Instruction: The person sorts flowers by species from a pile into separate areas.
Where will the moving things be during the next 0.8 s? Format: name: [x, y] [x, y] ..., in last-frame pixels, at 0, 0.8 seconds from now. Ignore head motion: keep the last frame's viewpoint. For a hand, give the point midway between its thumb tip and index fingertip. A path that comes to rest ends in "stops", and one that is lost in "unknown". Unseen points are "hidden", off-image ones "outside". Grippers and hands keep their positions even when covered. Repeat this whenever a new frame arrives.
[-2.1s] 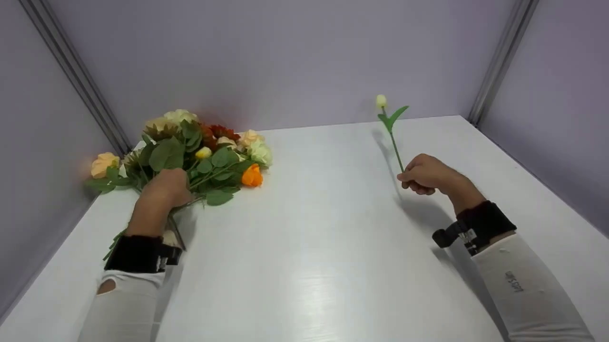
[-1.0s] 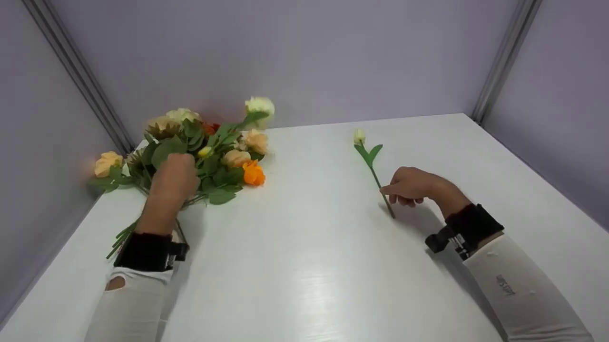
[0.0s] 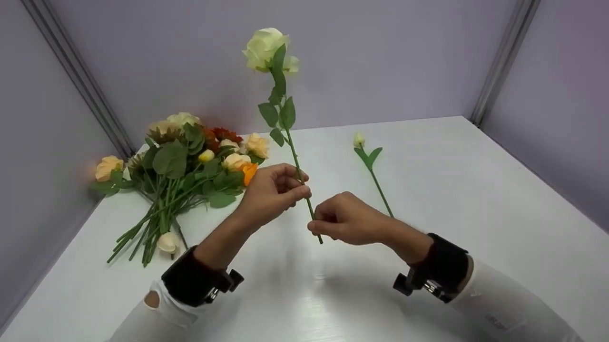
right hand: [316, 231] [323, 217]

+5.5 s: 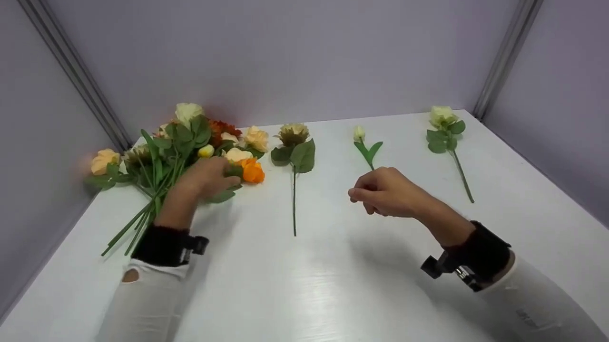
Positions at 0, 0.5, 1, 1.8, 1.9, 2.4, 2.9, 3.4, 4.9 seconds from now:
peach rose: [219, 168] [201, 177] [248, 136] [343, 104] [403, 84] [475, 139] [473, 154] stops
white rose: hidden hidden hidden hidden hidden hidden [176, 147] [172, 150] [339, 131]
left hand: [240, 181] [186, 191] [264, 156] [289, 178] [246, 172] [174, 193] [174, 182] [177, 167] [341, 230]
right hand: [353, 199] [355, 197] [332, 220] [357, 187] [397, 153] [476, 180] [476, 189] [471, 175] [336, 189]

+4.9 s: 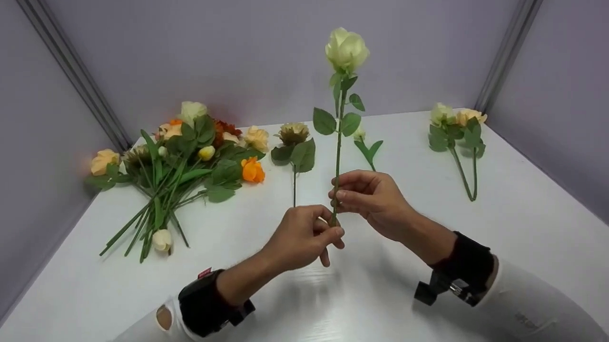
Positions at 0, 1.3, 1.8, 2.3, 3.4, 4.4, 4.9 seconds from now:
white rose: [340, 131] [473, 139] [469, 153] [467, 153] [467, 153] hidden hidden
white rose with bud: [181, 157] [181, 157] [181, 157] hidden [369, 154] [474, 112] [462, 156]
left hand: [342, 229] [181, 189] [173, 191] unknown
right hand: [337, 189] [479, 165] [476, 173] [471, 168] [340, 190] [456, 146] [471, 170]

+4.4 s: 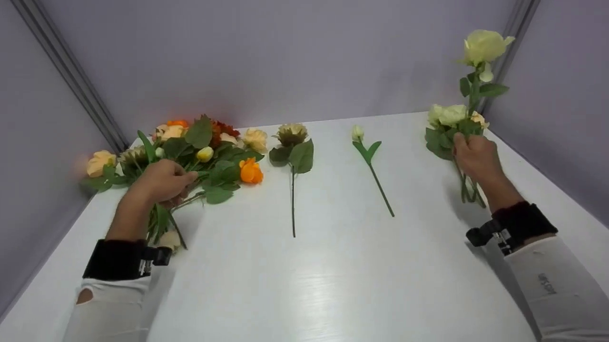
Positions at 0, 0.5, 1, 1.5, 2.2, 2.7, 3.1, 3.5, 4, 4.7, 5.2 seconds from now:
white rose with bud: [472, 114] [460, 157] [457, 162] stops
red sunflower: [184, 157] [184, 157] [184, 157] [177, 158] [261, 136] [277, 161] [276, 168] stops
yellow tulip: [176, 186] [176, 186] [176, 186] [176, 186] [176, 186] [176, 186] [176, 186] [176, 186] [177, 181] [186, 155] [183, 136]
left hand: [198, 186] [200, 205] [170, 210] [154, 192] [258, 179] [279, 200] [285, 215] [264, 196] [180, 192] [192, 163] [178, 147]
right hand: [453, 147] [468, 171] [460, 173] [448, 167] [384, 175] stops

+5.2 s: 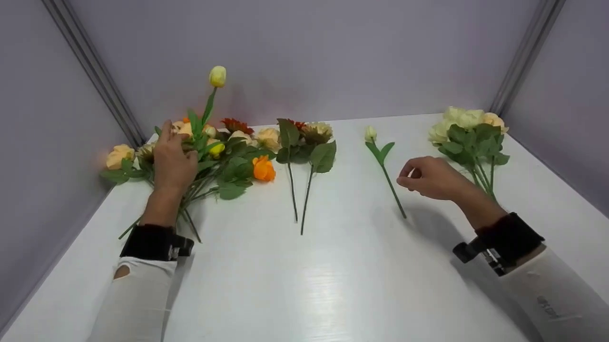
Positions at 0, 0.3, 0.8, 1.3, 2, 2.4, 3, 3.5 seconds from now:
yellow tulip: [200, 133] [209, 142] [313, 188] [322, 195] [388, 144] [407, 167] [401, 173] [404, 173]
orange rose: [220, 188] [220, 188] [220, 188] [220, 188] [220, 188] [220, 188] [219, 202] [227, 151]
left hand: [194, 143] [219, 141] [316, 180] [328, 191] [221, 176] [205, 200] [202, 200] [228, 164]
right hand: [399, 181] [396, 183] [341, 236] [339, 250] [392, 186] [418, 197] [410, 200] [409, 198]

